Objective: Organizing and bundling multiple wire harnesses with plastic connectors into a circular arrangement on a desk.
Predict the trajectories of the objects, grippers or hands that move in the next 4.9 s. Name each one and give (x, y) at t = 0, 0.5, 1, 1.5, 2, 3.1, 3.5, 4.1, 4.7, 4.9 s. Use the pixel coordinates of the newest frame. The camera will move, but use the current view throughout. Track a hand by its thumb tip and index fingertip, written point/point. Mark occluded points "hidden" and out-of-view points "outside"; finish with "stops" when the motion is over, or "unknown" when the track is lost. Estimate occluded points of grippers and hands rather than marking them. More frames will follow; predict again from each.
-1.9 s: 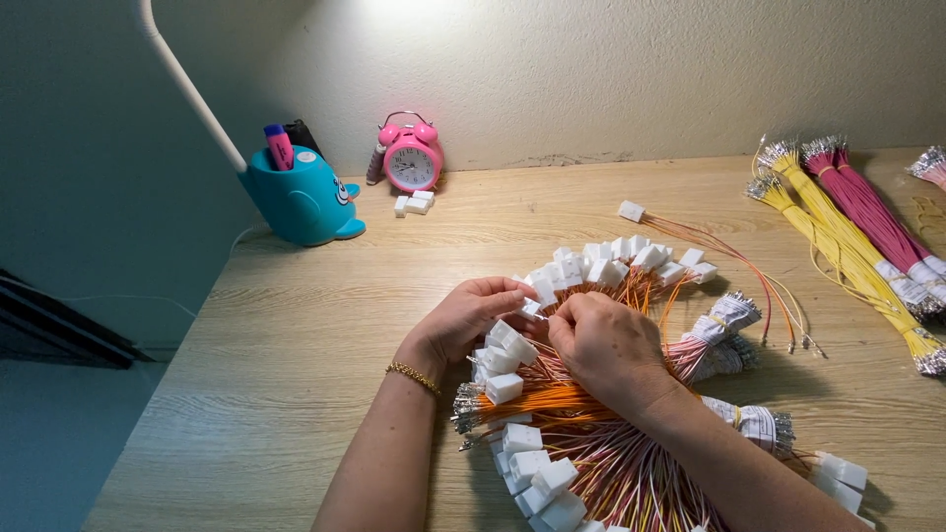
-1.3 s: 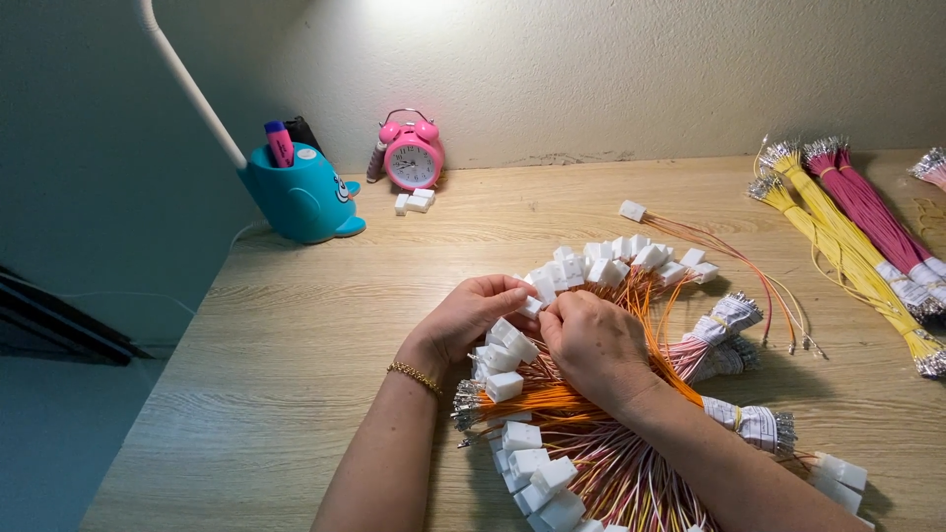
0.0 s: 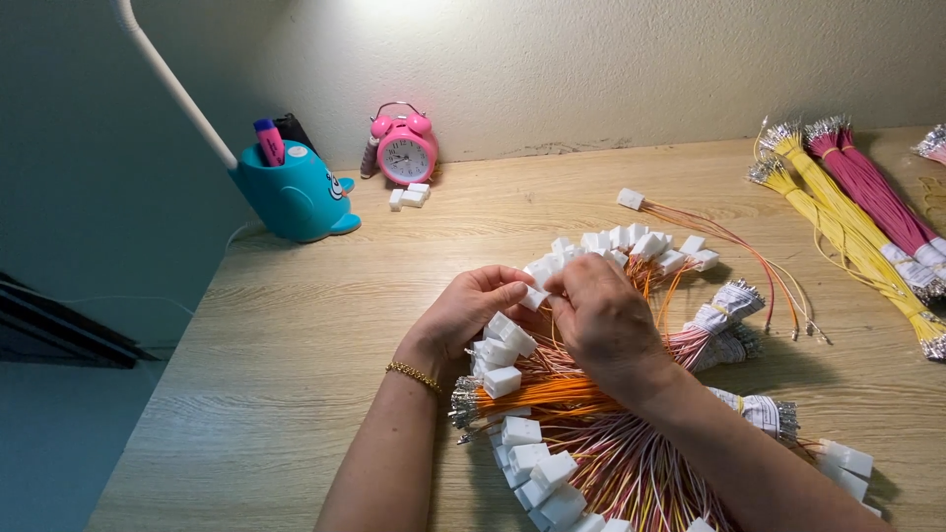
bundle of orange and pink wires with white connectors: (606, 390) (611, 392) (628, 398) (622, 389) stops
left hand: (526, 289)/(532, 282) (537, 330)/(538, 280) (535, 365)/(546, 354) (530, 323)/(541, 290) (516, 313)/(536, 272) (527, 275)/(537, 277) stops
right hand: (552, 295)/(551, 293) (565, 308)/(571, 317) (622, 287)/(616, 294) (589, 301)/(588, 308) (547, 313)/(547, 320) (547, 410)/(554, 403) (519, 402)/(536, 399) (553, 296)/(554, 308) (560, 310)/(562, 325) (564, 307)/(564, 321)

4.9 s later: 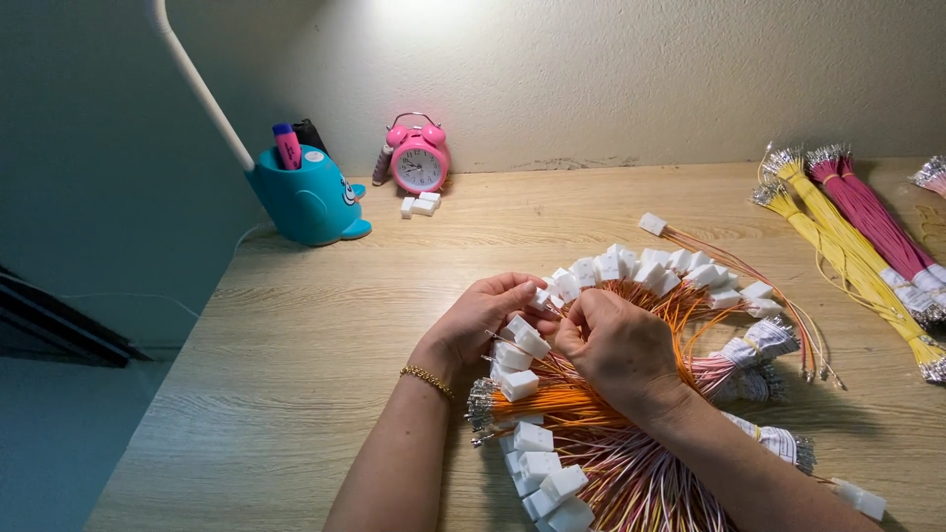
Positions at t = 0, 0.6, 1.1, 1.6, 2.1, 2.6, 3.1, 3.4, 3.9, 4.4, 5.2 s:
left hand: (536, 286)/(546, 287) (535, 287)/(548, 291) (536, 286)/(548, 291) (535, 286)/(549, 290) (534, 286)/(548, 291) (535, 285)/(547, 291) (539, 287)/(546, 293) (540, 289)/(545, 294) (542, 281)/(552, 285) (537, 281)/(528, 295) (529, 328)/(557, 307)
right hand: (573, 318)/(573, 331) (574, 314)/(574, 327) (566, 313)/(570, 327) (570, 315)/(571, 325) (569, 315)/(571, 325) (558, 311)/(561, 321) (557, 309)/(560, 318) (556, 306)/(558, 319) (538, 345)/(543, 345) (557, 332)/(547, 335) (575, 305)/(563, 307)

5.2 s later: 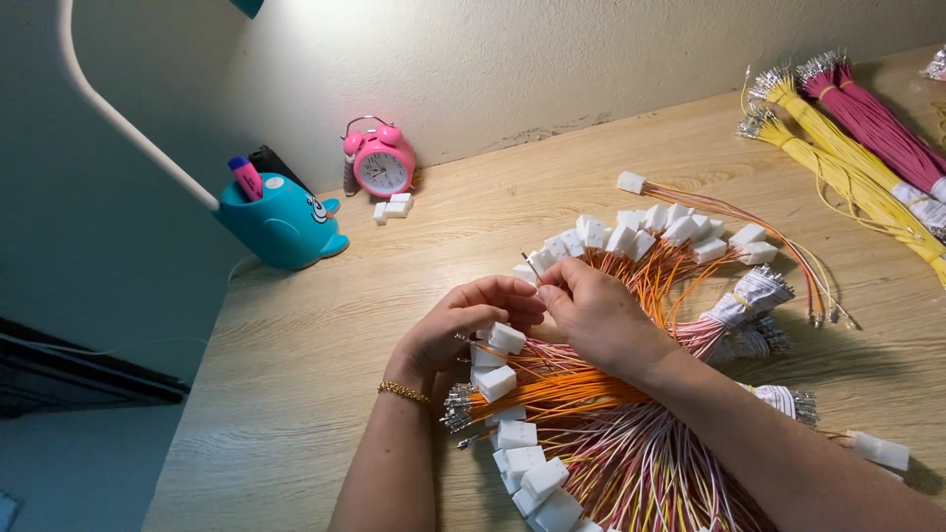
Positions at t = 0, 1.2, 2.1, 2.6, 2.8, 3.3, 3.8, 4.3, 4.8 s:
left hand: (505, 320)/(531, 293) (512, 298)/(523, 284) (512, 290)/(525, 287) (515, 287)/(525, 288) (515, 289)/(524, 292) (518, 290)/(522, 292) (520, 290)/(527, 286) (526, 316)/(537, 283) (524, 325)/(527, 283)
right hand: (545, 289)/(537, 292) (544, 305)/(542, 314) (549, 318)/(552, 335) (553, 317)/(559, 330) (550, 313)/(555, 330) (539, 311)/(549, 327) (529, 308)/(529, 312) (551, 319)/(550, 326) (538, 334)/(550, 346)

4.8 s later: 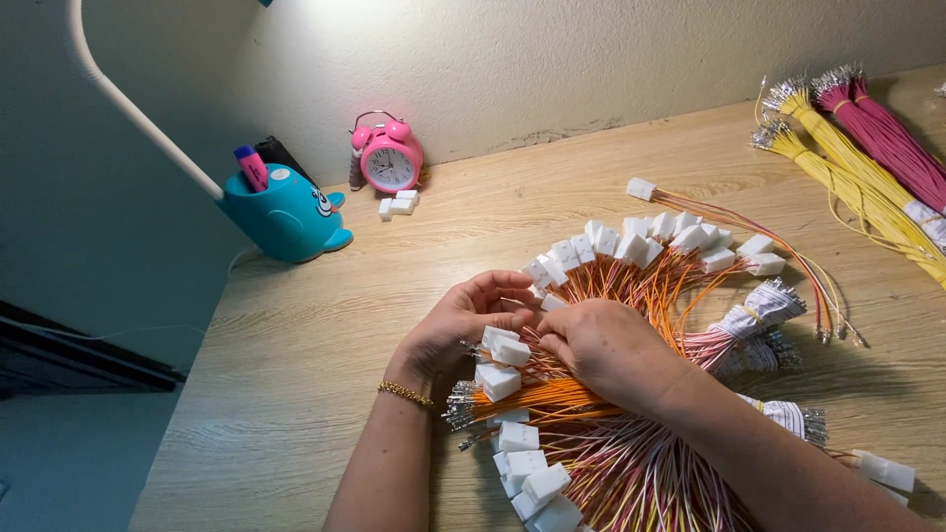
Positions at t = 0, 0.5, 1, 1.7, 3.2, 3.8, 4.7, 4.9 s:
left hand: (530, 328)/(534, 286) (517, 306)/(528, 285) (512, 298)/(527, 286) (518, 296)/(534, 288) stops
right hand: (544, 338)/(555, 350) (548, 319)/(560, 332) (548, 320)/(548, 328) (552, 373)/(557, 375) (518, 367)/(512, 367) (506, 375)/(519, 385) (551, 319)/(556, 333) (555, 319)/(560, 332)

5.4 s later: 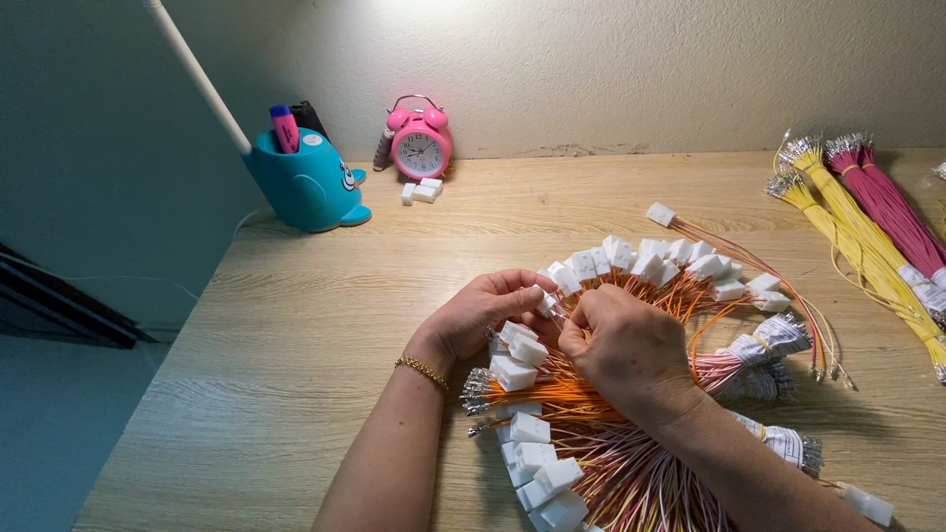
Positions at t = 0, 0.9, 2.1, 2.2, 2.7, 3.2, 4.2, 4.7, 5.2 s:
left hand: (538, 294)/(548, 288) (544, 298)/(547, 295) (542, 294)/(549, 284) (540, 291)/(539, 291) (535, 285)/(559, 311) (531, 291)/(554, 313) (532, 299)/(536, 301) (524, 285)/(549, 303) (540, 320)/(552, 305)
right hand: (575, 319)/(578, 337) (569, 313)/(576, 327) (577, 355)/(571, 362) (579, 356)/(577, 362) (567, 365)/(575, 381) (571, 336)/(568, 357) (557, 300)/(559, 313) (570, 298)/(565, 312) (590, 300)/(577, 322)

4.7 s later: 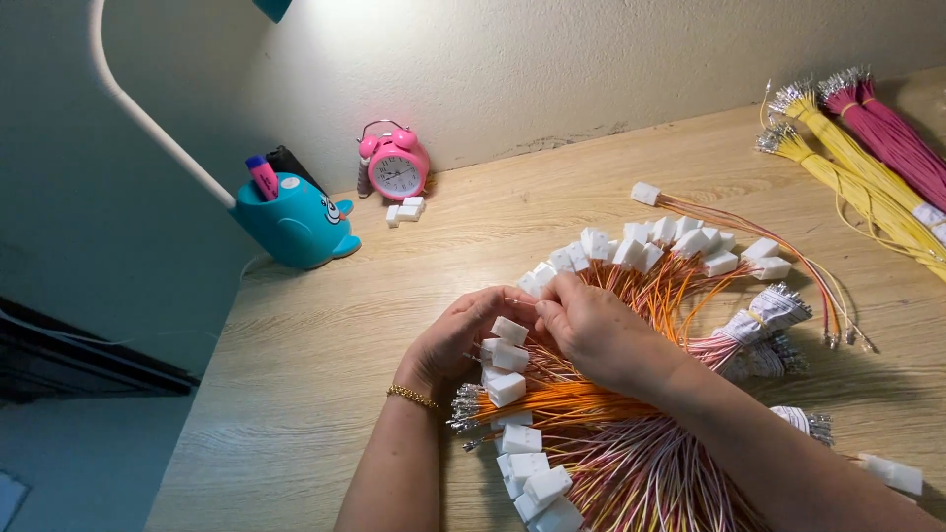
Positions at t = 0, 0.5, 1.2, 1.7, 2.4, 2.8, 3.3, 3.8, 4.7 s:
left hand: (498, 294)/(531, 306) (521, 326)/(533, 308) (518, 310)/(528, 307) (519, 308)/(522, 308) (522, 308)/(524, 304) (522, 309)/(526, 302) (524, 312)/(527, 303) (523, 310)/(528, 301) (535, 337)/(541, 310)
right hand: (544, 300)/(544, 314) (561, 301)/(553, 323) (560, 339)/(566, 348) (549, 330)/(562, 342) (541, 327)/(550, 343) (533, 328)/(539, 342) (533, 330)/(546, 343) (534, 323)/(545, 335) (567, 315)/(553, 328)

